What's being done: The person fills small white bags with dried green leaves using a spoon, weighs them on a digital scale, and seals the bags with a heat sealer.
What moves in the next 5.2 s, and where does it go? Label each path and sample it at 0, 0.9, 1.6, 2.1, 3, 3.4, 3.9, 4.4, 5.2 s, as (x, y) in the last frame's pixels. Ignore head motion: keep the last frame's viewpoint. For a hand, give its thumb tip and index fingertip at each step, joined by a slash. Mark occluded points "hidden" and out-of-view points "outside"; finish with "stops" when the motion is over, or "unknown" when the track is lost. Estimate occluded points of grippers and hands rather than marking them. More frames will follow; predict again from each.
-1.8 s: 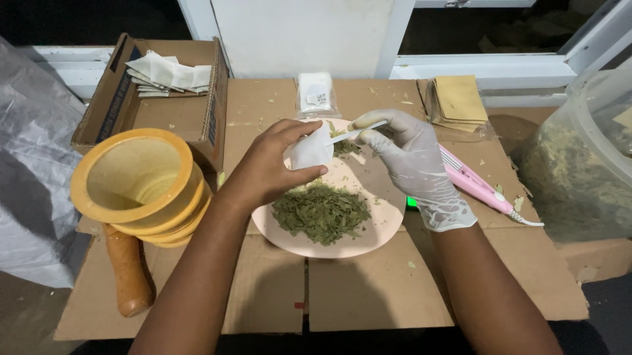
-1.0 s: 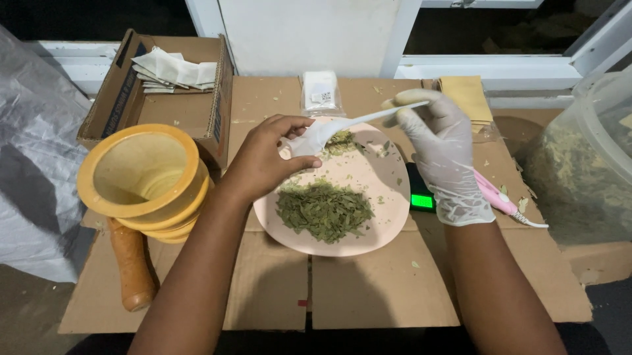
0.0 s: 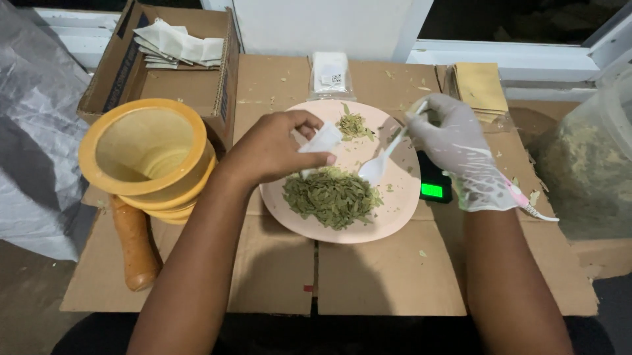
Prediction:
small white tea bag: (320, 144) (325, 140) (318, 128) (322, 129) (333, 128) (334, 128) (330, 123) (316, 112) (312, 108)
white plastic spoon: (390, 147) (377, 136) (402, 104) (396, 106) (365, 120) (370, 116) (385, 105) (421, 107) (336, 168)
left hand: (328, 158)/(321, 128) (328, 150)/(321, 125) (326, 148)/(320, 116) (335, 146)/(328, 113) (342, 143)/(341, 104) (344, 143)/(341, 104) (336, 136)/(330, 99) (326, 124)/(313, 90) (327, 121)/(307, 91)
right hand: (404, 116)/(405, 116) (395, 107)/(400, 112) (442, 82)/(440, 83) (429, 82)/(430, 85) (373, 117)/(377, 103) (384, 106)/(383, 90) (416, 90)/(415, 71) (468, 81)/(461, 78) (357, 138)/(349, 137)

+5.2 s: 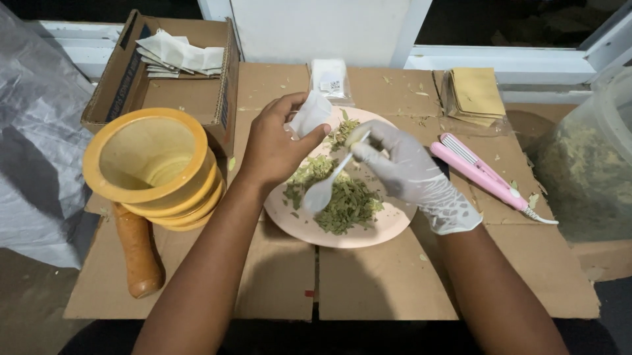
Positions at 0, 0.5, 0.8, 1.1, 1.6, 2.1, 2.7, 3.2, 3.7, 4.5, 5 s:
small white tea bag: (310, 114) (313, 117) (314, 117) (317, 118) (311, 114) (320, 124) (328, 165) (334, 162) (329, 143) (322, 129) (321, 130)
white plastic spoon: (335, 174) (358, 162) (348, 167) (361, 169) (347, 141) (381, 131) (371, 151) (365, 153) (365, 147) (382, 132) (381, 132)
left hand: (325, 128)/(306, 98) (327, 130)/(308, 98) (328, 132)/(310, 98) (328, 131)/(311, 98) (326, 126)/(307, 95) (329, 140)/(316, 110) (336, 171)/(330, 156) (343, 166)/(336, 150) (337, 149)/(330, 132) (329, 137)/(319, 114) (329, 140)/(319, 114)
right hand: (355, 143)/(347, 143) (379, 130)/(371, 127) (367, 139)/(361, 136) (376, 133)/(371, 140) (374, 124)/(372, 117) (409, 105)/(403, 103) (390, 121)/(388, 124) (383, 124)/(380, 131) (393, 118)/(389, 123) (413, 102)/(411, 105) (411, 103)/(409, 106)

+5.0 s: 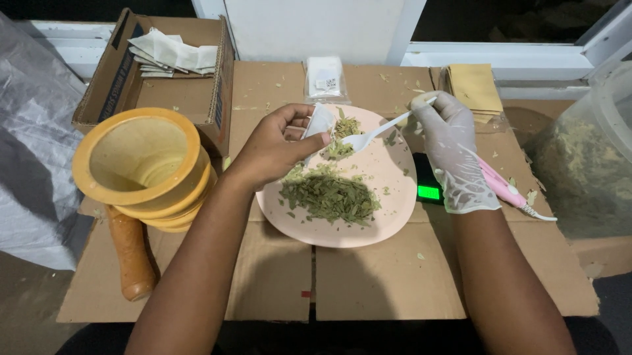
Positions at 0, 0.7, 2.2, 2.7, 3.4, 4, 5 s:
small white tea bag: (317, 128) (312, 132) (323, 132) (319, 127) (316, 123) (316, 123) (304, 114)
white plastic spoon: (378, 130) (403, 109) (369, 122) (403, 104) (405, 108) (403, 102) (379, 172)
left hand: (325, 138)/(315, 112) (323, 150)/(313, 116) (334, 148)/(328, 111) (329, 144)/(320, 109) (323, 138)/(316, 104) (334, 131)/(325, 114) (321, 122)/(303, 103)
right hand: (408, 100)/(406, 103) (439, 91)/(435, 90) (393, 108)/(389, 100) (448, 89)/(446, 73) (453, 85)/(443, 78) (456, 81)/(447, 74) (390, 141)/(385, 140)

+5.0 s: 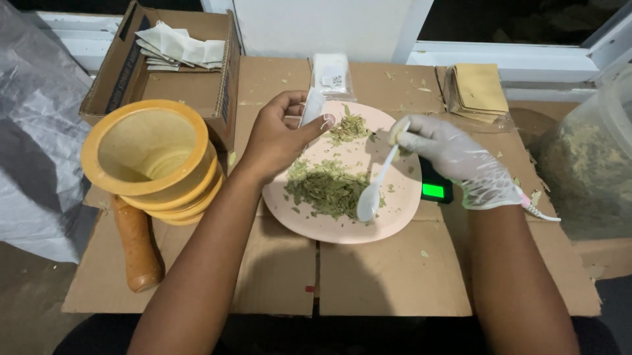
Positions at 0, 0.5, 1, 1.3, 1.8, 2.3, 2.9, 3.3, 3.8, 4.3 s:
small white tea bag: (311, 109) (312, 111) (309, 105) (313, 109) (315, 113) (315, 115) (330, 129) (333, 131) (323, 122) (314, 125)
white plastic spoon: (384, 170) (343, 177) (329, 172) (366, 163) (371, 162) (384, 139) (388, 108) (379, 112) (406, 98) (359, 150)
left hand: (328, 118)/(310, 99) (330, 122)/(311, 99) (326, 117)/(307, 95) (329, 121)/(310, 97) (330, 124)/(310, 99) (328, 128)/(312, 101) (338, 143)/(331, 108) (341, 149)/(335, 105) (329, 136)/(321, 99) (324, 138)/(309, 105)
right hand: (396, 138)/(391, 138) (357, 150)/(353, 146) (347, 144)/(339, 144) (382, 128)/(375, 128) (388, 128)/(382, 128) (412, 107)/(407, 105) (428, 86)/(424, 85) (414, 93)/(409, 92) (449, 79)/(441, 81) (377, 120)/(375, 123)

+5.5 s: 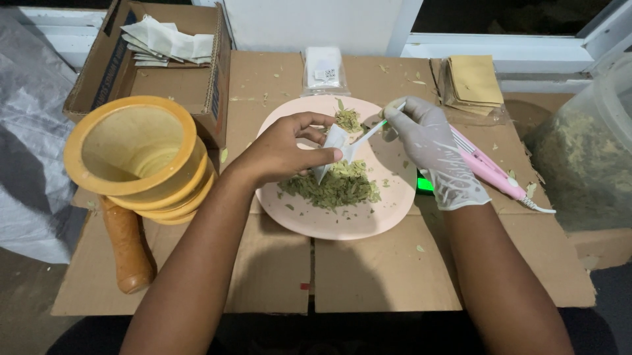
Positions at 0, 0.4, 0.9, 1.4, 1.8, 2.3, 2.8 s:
small white tea bag: (330, 150) (329, 133) (325, 125) (323, 123) (323, 124) (325, 124) (318, 121)
white plastic spoon: (362, 139) (366, 134) (371, 129) (371, 131) (372, 135) (365, 139) (375, 129)
left hand: (332, 156)/(329, 124) (332, 138)/(324, 107) (328, 132)/(321, 100) (326, 130)/(320, 99) stops
right hand: (381, 108)/(377, 115) (391, 106)/(386, 111) (400, 100)/(397, 105) (402, 103)/(399, 107) (400, 103)/(395, 108) (389, 110)/(385, 115) (414, 100)/(406, 102)

